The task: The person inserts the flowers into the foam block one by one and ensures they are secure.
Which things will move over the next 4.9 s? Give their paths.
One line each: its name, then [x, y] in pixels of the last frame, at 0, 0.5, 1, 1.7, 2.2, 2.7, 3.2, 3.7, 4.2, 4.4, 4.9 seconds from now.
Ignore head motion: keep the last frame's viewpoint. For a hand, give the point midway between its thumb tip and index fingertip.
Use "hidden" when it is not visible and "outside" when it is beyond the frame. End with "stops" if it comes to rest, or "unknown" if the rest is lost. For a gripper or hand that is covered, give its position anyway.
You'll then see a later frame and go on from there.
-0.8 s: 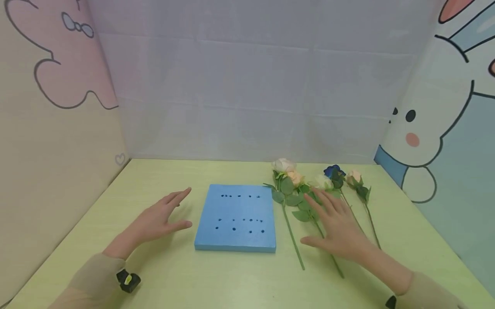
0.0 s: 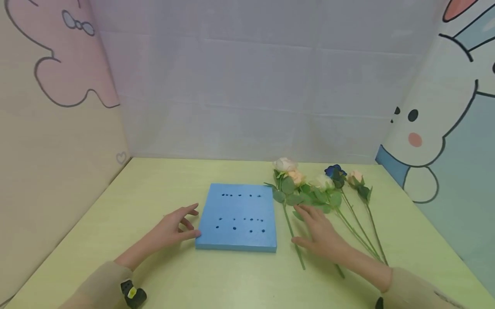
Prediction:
pale pink rose: [284, 197] [284, 197] [284, 197] [282, 198] [282, 198] [283, 194] [277, 165] [261, 138] [247, 127] [243, 127] [233, 130]
right hand: [292, 221] [291, 225] [289, 228] [289, 227] [289, 223] [291, 223] [285, 203] [262, 177] [241, 165] [234, 164] [226, 168]

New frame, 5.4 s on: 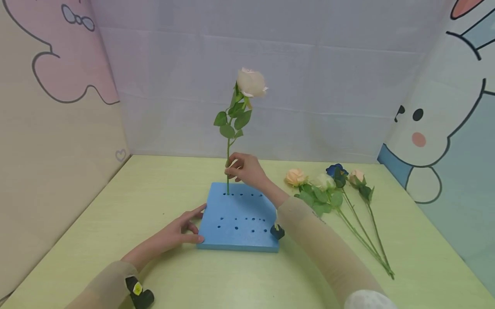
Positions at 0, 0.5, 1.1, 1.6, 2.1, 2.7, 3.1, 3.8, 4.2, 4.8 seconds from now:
right hand: [224, 170] [223, 174] [224, 176] [224, 179] [224, 179] [224, 178] [223, 178] [222, 178] [223, 177] [242, 174]

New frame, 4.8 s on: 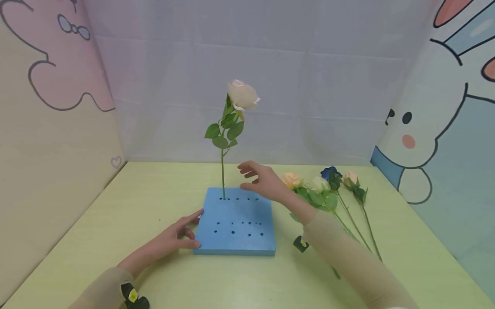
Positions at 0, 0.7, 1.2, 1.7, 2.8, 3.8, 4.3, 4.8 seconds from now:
peach rose: [302, 194] [302, 194] [302, 194] [302, 194] [302, 194] [302, 194] [307, 215] [303, 214]
right hand: [237, 177] [275, 187] [294, 199] [306, 209] [313, 229] [312, 233] [312, 232] [310, 226]

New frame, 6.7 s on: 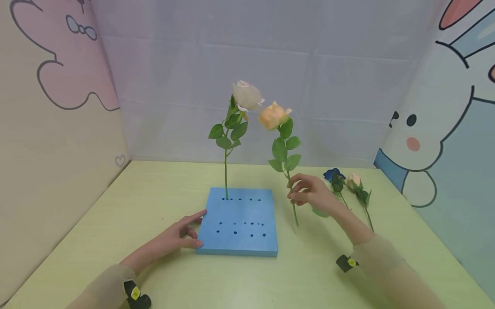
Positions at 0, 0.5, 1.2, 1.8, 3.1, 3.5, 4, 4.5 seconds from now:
peach rose: [286, 164] [281, 154] [272, 149] [263, 145] [265, 151] stops
right hand: [288, 192] [280, 183] [268, 178] [259, 174] [259, 181] stops

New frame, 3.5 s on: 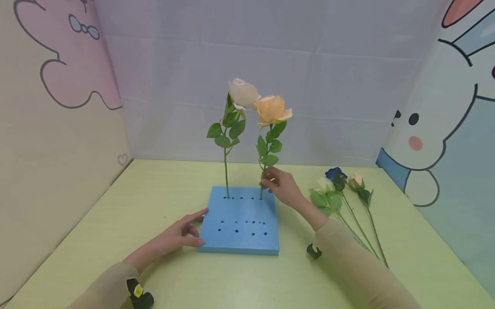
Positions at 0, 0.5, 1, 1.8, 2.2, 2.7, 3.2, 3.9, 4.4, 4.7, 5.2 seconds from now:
right hand: [261, 181] [260, 181] [260, 182] [260, 183] [260, 183] [260, 183] [260, 182] [283, 180] [310, 181] [318, 187] [330, 199]

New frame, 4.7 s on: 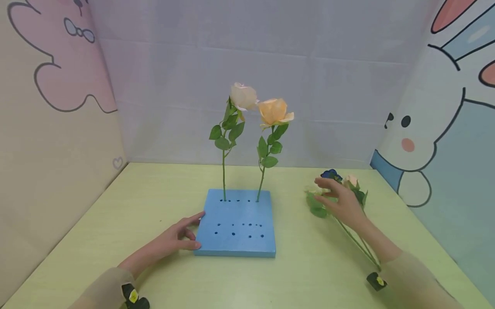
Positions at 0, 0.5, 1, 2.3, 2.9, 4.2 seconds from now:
cream white rose: [336, 218] [336, 218] [336, 218] [336, 218] [335, 215] [321, 217]
right hand: [314, 188] [326, 200] [335, 209] [341, 227] [343, 232] [328, 225]

